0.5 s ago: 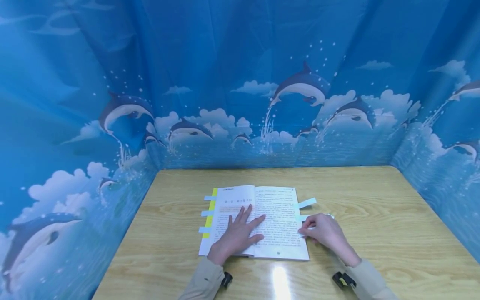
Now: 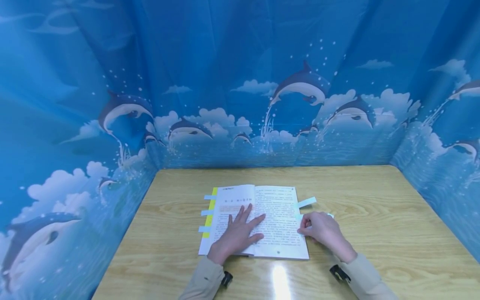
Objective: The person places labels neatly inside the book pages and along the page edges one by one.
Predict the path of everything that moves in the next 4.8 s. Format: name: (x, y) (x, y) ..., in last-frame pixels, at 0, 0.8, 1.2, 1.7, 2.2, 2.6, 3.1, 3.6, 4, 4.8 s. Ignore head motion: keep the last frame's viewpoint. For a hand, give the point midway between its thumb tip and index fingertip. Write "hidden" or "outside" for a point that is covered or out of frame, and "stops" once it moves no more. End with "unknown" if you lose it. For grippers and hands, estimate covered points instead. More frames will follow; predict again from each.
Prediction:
yellow paperback book: (255, 222) (255, 222) (255, 222) (255, 222) (255, 222) (255, 222) (258, 220) (263, 219) (274, 220) (277, 218)
right hand: (301, 232) (305, 235) (315, 224) (297, 217) (276, 229) (273, 236) unknown

